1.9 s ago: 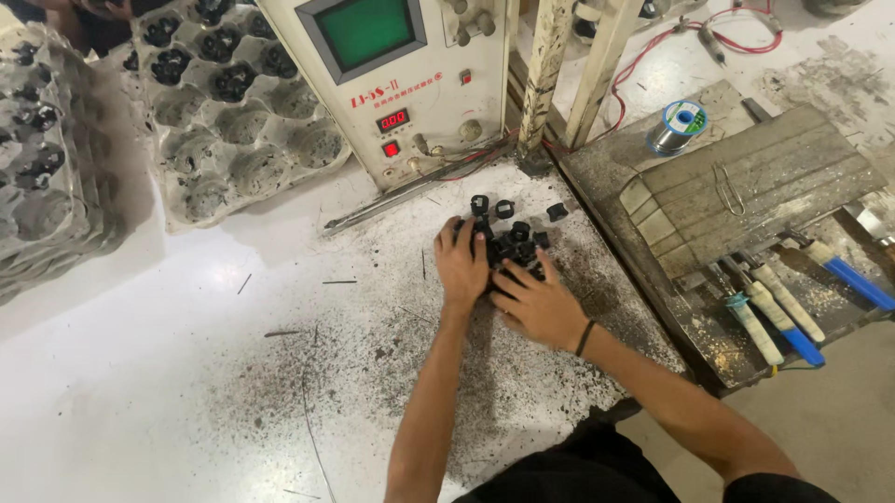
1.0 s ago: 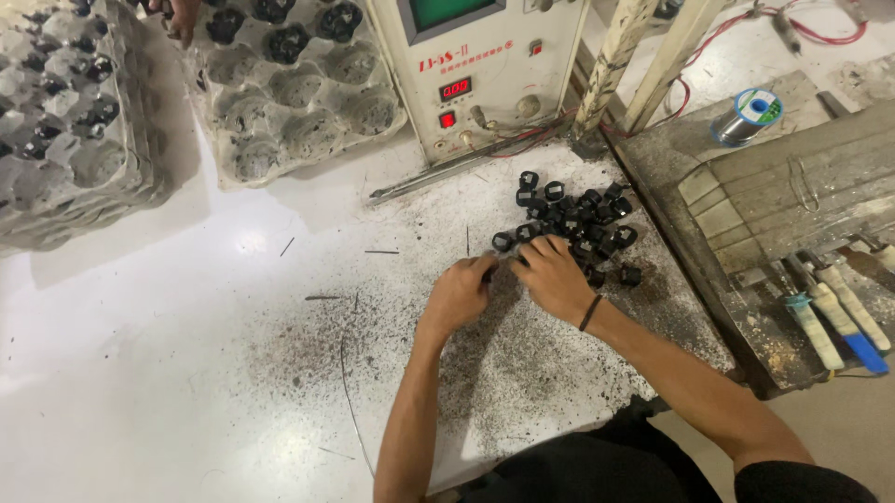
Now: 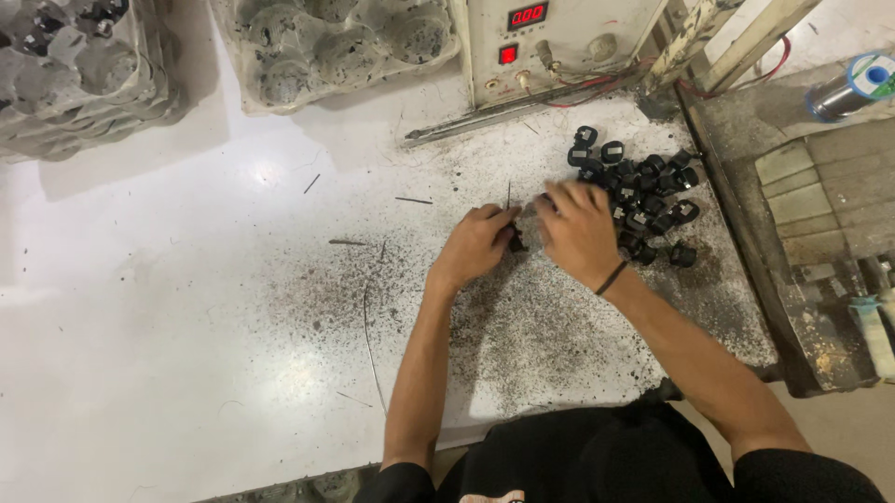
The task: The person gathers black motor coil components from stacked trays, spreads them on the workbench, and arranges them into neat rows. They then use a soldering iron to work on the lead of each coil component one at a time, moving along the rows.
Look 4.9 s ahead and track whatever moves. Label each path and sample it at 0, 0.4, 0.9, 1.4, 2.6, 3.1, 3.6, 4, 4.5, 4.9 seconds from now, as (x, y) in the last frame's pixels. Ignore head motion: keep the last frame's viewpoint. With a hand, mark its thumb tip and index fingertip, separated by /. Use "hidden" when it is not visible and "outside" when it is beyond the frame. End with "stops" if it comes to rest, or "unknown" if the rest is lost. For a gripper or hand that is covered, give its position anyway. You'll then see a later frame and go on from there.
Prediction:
black motor coil: (544, 204) (541, 272) (511, 272) stops
black motor coil: hidden (570, 198) (569, 199) (520, 285) (514, 291) stops
black motor coil: hidden hidden hidden hidden (592, 206) (555, 228) (542, 336) (525, 328) stops
black motor coil: hidden hidden hidden hidden hidden hidden (618, 252) (596, 272) (569, 297) (531, 350)
left hand: (511, 237)/(520, 209) (510, 256)/(519, 222) (511, 261)/(522, 227) (510, 275)/(523, 238) (519, 314)/(531, 233) (523, 327)/(534, 231) (519, 319)/(522, 311) (523, 315)/(524, 309) (522, 342)/(529, 327) (523, 337)/(526, 329)
right hand: (533, 221)/(535, 201) (560, 281)/(540, 263) (557, 212)/(556, 202) (523, 300)/(530, 294) (590, 219)/(589, 211) (558, 253)/(548, 229) (557, 344)/(554, 337) (585, 270)/(593, 267) (583, 314)/(574, 296) (537, 366)/(545, 365)

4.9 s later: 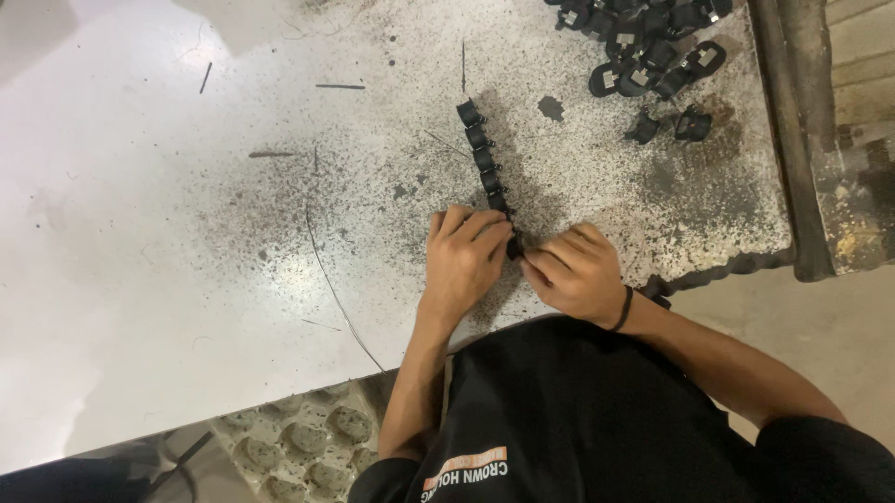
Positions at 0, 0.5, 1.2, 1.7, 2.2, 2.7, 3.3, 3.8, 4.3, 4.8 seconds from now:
black motor coil: (643, 129) (606, 177) (523, 266) stops
black motor coil: (604, 80) (604, 80) (604, 80) (566, 118) (458, 83) hidden hidden hidden hidden hidden
black motor coil: hidden hidden hidden hidden hidden (517, 60) (481, 78) (493, 79) stops
black motor coil: hidden hidden hidden hidden hidden hidden (569, 41) (536, 105) (510, 125) (496, 101)
left hand: (504, 235)/(507, 226) (516, 266)/(514, 251) (505, 265)/(515, 249) (519, 281)/(523, 271) (441, 75)/(443, 52) (456, 80)/(458, 50) (457, 82)/(458, 51) (494, 77)/(497, 46) (491, 82)/(502, 49) (500, 115)/(509, 67)
right hand: (522, 266)/(532, 263) (612, 179)/(611, 161) (529, 248)/(546, 251) (597, 123)/(586, 120) (452, 77)/(461, 74) (507, 58)/(505, 35) (477, 74)/(478, 54) (536, 120)/(530, 86) (502, 141)/(515, 108) outside

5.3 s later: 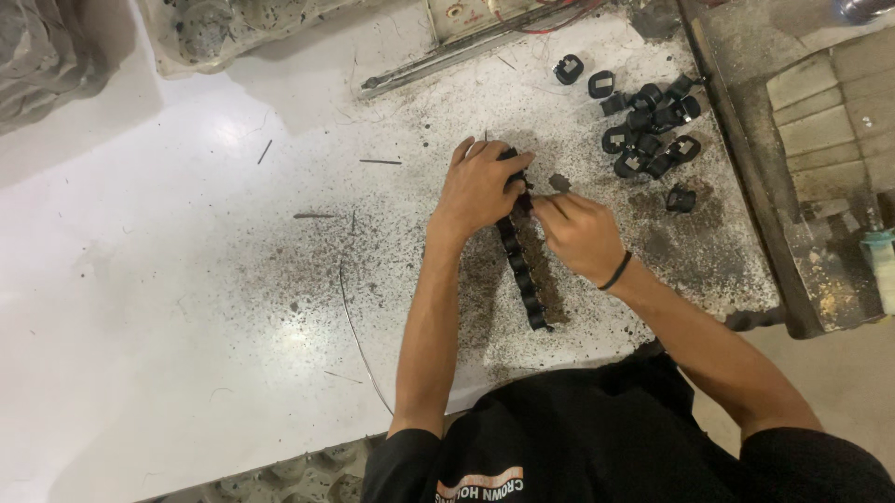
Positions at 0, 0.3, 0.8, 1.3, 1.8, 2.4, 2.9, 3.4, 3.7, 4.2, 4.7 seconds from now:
black motor coil: (568, 68) (568, 69) (546, 230) hidden hidden hidden hidden hidden (536, 217) stops
black motor coil: hidden hidden (616, 137) (612, 143) (562, 239) (539, 235) (544, 236) (550, 238) stops
black motor coil: hidden hidden hidden hidden (626, 167) (626, 167) (561, 265) stops
black motor coil: hidden hidden hidden hidden hidden hidden (647, 146) (652, 151) (594, 253) (564, 277) (564, 277)
black motor coil: hidden hidden hidden hidden hidden hidden hidden hidden (663, 168) (663, 168) (625, 219)
left hand: (515, 186)/(530, 156) (523, 196)/(534, 159) (524, 209)/(535, 159) (536, 225)/(541, 151) (534, 231)/(534, 158) (535, 229)/(533, 157) (542, 253)/(548, 152) (543, 250)/(542, 157) (551, 266)/(549, 257) (547, 266)/(552, 259) (562, 283)/(566, 274)
right hand: (535, 213)/(534, 200) (545, 92)/(549, 68) (544, 231)/(547, 222) (611, 155)/(614, 137) (571, 247)/(569, 236) (552, 236)/(558, 234) (567, 273)/(567, 263) (640, 162)/(664, 143) (592, 270)/(601, 249) (589, 241)/(601, 238) (613, 230)/(623, 199)

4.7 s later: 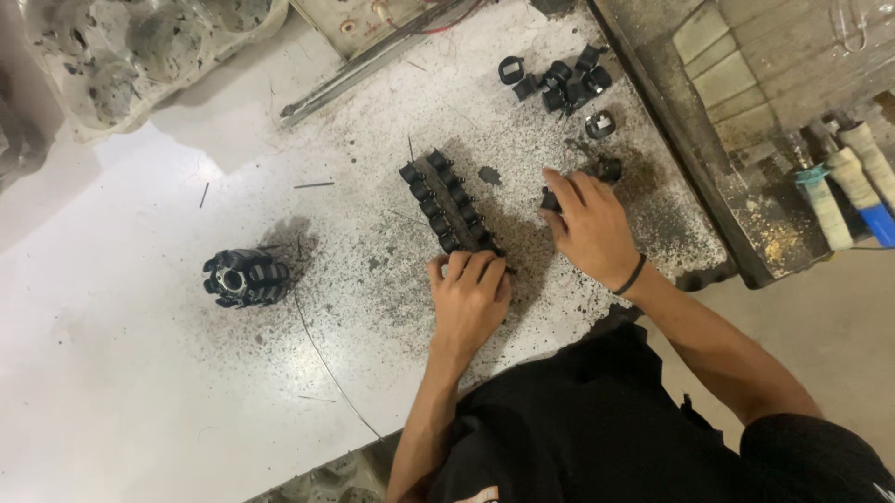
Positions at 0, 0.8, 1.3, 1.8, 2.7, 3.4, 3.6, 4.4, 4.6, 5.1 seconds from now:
black motor coil: (551, 200) hidden hidden hidden (511, 289) stops
black motor coil: (608, 169) (609, 182) (532, 304) (522, 309) stops
black motor coil: (600, 124) (600, 124) (600, 124) (600, 124) (463, 148) (461, 145) (459, 144) hidden hidden hidden
black motor coil: hidden hidden hidden hidden (526, 91) (489, 168) (490, 171) hidden hidden hidden
black motor coil: (510, 70) (510, 70) (510, 70) (510, 70) (510, 70) (510, 70) (510, 70) (512, 167) (499, 193) hidden
black motor coil: hidden hidden hidden hidden hidden hidden hidden (555, 106) (555, 106) (541, 141)
left hand: (503, 273)/(504, 264) (500, 278)/(501, 271) (510, 293)/(512, 282) (510, 296)/(511, 290) (436, 152)/(432, 128) (462, 144)/(462, 120) (462, 144)/(466, 122) (476, 167)/(484, 130) (476, 169)/(483, 134) (484, 188)/(484, 139)
right hand: (546, 211)/(549, 179) (602, 193)/(589, 179) (546, 311)/(546, 298) (534, 319)/(539, 314) (448, 139)/(453, 126) (484, 167)/(478, 144) (489, 185)/(488, 158) (508, 173)/(505, 152) (512, 196)/(495, 186) (538, 147)/(543, 126)

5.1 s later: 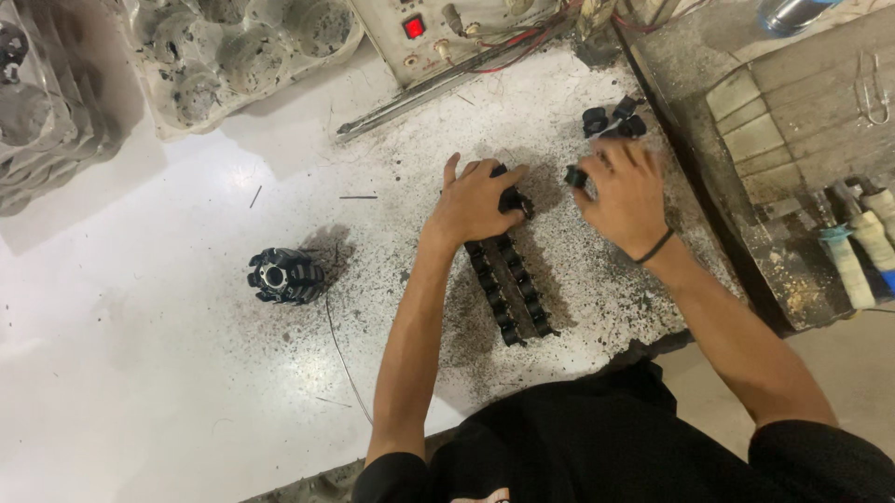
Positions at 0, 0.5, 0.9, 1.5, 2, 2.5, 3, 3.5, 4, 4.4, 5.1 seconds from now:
black motor coil: (576, 177) (530, 225) hidden hidden hidden (529, 228) stops
black motor coil: hidden (612, 140) (600, 158) (542, 255) hidden hidden hidden hidden (538, 247) stops
black motor coil: (594, 120) (594, 120) (594, 120) (594, 120) (592, 117) (564, 155) (550, 267) hidden hidden hidden (547, 266)
black motor coil: hidden (633, 127) (633, 127) (633, 127) (633, 127) (633, 127) (633, 127) (592, 206) (557, 290) stops
black motor coil: (625, 108) (625, 108) (625, 108) (625, 108) (625, 108) (625, 108) (625, 108) (625, 108) (625, 108) (630, 108) (567, 307)
left hand: (517, 216)/(522, 171) (519, 220)/(524, 174) (529, 227)/(522, 208) (527, 229)/(528, 225) (528, 242)/(529, 235) (536, 252)/(536, 245) (536, 251)/(535, 249) (543, 265)/(541, 260) (544, 271)/(546, 265) (541, 271)/(546, 263) (553, 290)/(554, 283)
right hand: (574, 183)/(581, 164) (532, 220)/(540, 207) (591, 180)/(580, 149) (553, 259)/(552, 251) (577, 128)/(586, 110) (555, 164)/(557, 130) (554, 278)/(560, 272) (602, 199)/(589, 194) (568, 299)/(572, 294) (647, 126)/(632, 95) (580, 317)/(581, 308)

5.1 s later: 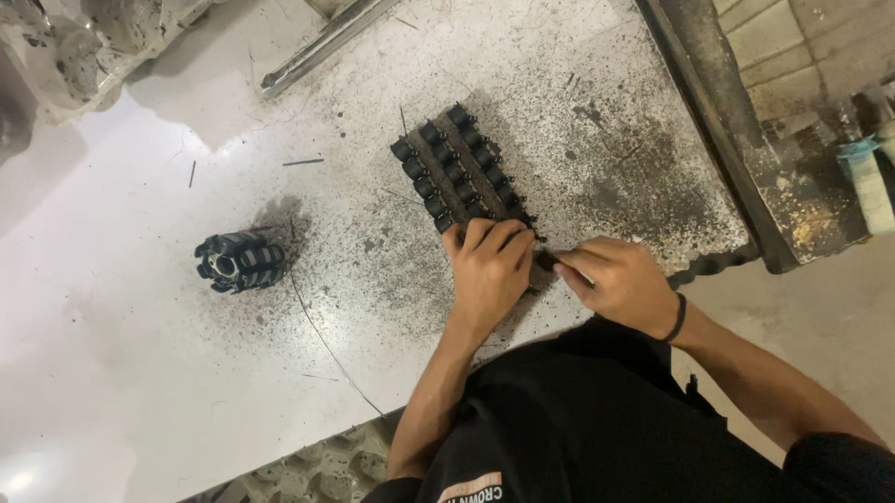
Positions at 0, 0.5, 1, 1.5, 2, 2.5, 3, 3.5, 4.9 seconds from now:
soldering iron with teal collar: (864, 170) (864, 170) (864, 170) (864, 170) (864, 170) (865, 168) (865, 166) (800, 291) (623, 349)
length of solder wire: (326, 347) (326, 347) (326, 347) (326, 347) (326, 347) (300, 341) (437, 331) (631, 317) (488, 310)
left hand: (530, 243)/(530, 236) (528, 243)/(530, 235) (527, 243)/(531, 236) (462, 126)/(452, 94) (458, 120)/(459, 88) (305, 290)/(295, 287) (297, 286)/(295, 283) (612, 318)/(622, 315) (486, 323)/(486, 303)
right hand: (561, 268)/(562, 258) (536, 197)/(530, 188) (539, 154)/(544, 153) (552, 273)/(559, 256) (551, 265)/(564, 254) (608, 241)/(615, 234) (831, 198)/(870, 185) (785, 297)/(821, 295) (614, 348)/(611, 324)

